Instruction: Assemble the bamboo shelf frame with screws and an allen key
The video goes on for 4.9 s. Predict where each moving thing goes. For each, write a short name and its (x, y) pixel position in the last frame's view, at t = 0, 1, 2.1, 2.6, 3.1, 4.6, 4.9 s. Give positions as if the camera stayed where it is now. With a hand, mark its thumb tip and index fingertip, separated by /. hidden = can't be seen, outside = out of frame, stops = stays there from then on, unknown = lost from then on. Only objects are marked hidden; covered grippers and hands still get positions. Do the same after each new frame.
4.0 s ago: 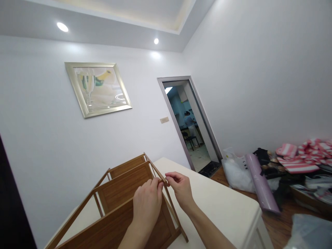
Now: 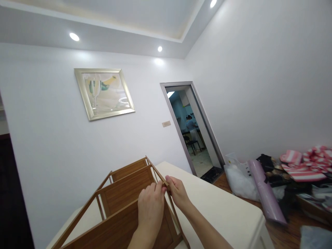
bamboo shelf frame: (129, 207) (126, 210) (123, 220) (117, 221) (116, 226) (123, 220) (124, 220)
left hand: (161, 186)/(162, 183) (161, 186)/(163, 185) (160, 191)/(162, 180) (146, 243)/(149, 224) outside outside outside
right hand: (167, 175)/(171, 187) (167, 178)/(169, 184) (166, 176)/(170, 184) (172, 190)/(171, 195) (164, 207)/(166, 207) (169, 231)/(167, 221) (168, 228)/(167, 219)

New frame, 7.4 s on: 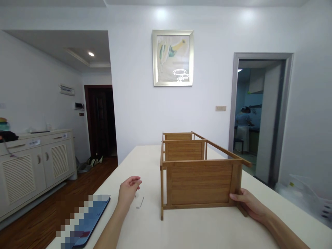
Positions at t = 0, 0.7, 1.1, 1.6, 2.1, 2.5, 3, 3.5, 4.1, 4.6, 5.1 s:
small metal screw: (140, 181) (158, 162) (157, 166) stops
left hand: (143, 178)/(141, 179) (157, 159)/(157, 159) (156, 164)/(155, 163) stops
right hand: (230, 195)/(227, 191) (233, 197)/(225, 191) (232, 198)/(225, 191) (230, 196)/(225, 190) (233, 194)/(226, 186) (235, 195)/(225, 189) stops

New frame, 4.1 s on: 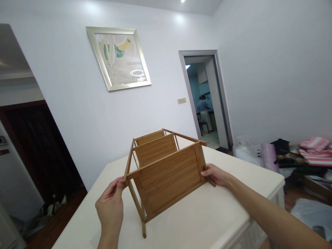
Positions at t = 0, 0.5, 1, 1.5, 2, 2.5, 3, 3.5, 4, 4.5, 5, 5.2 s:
right hand: (202, 175)/(196, 170) (202, 175)/(196, 171) (202, 174)/(196, 171) (202, 174)/(195, 171) (202, 175)/(196, 171) (203, 160)/(203, 158) (192, 175)/(191, 169) (142, 230)/(140, 227) (143, 231)/(143, 228) stops

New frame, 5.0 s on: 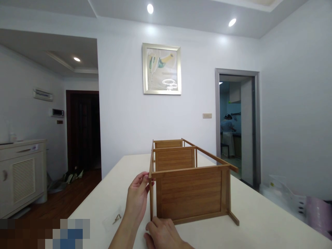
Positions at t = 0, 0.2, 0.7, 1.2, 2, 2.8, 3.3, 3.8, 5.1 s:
left hand: (147, 175)/(147, 173) (147, 175)/(147, 171) (148, 175)/(148, 173) (148, 174)/(148, 173) (149, 173)/(149, 173) (148, 172)/(150, 174) (149, 170)/(149, 178) (147, 170)/(147, 180) (154, 226)/(158, 208)
right hand: (149, 237)/(150, 234) (149, 236)/(150, 233) (150, 233)/(150, 235) (151, 233)/(150, 235) (151, 234)/(150, 236) (149, 233)/(150, 236) (149, 234)/(150, 235) (149, 234)/(149, 235) (167, 211)/(164, 213)

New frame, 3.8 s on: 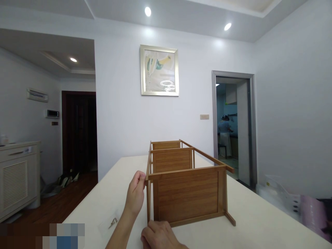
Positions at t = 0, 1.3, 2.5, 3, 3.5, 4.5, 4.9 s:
left hand: (144, 172)/(144, 182) (151, 229)/(155, 210) (155, 225)/(154, 220) (142, 236)/(154, 219) (151, 229)/(152, 225) (139, 212)/(144, 201) (111, 219)/(112, 219)
right hand: (146, 237)/(146, 238) (163, 213)/(161, 215) (228, 215)/(222, 206) (225, 217)/(223, 211) (224, 216)/(222, 212) (221, 207)/(218, 204) (222, 208)/(219, 205)

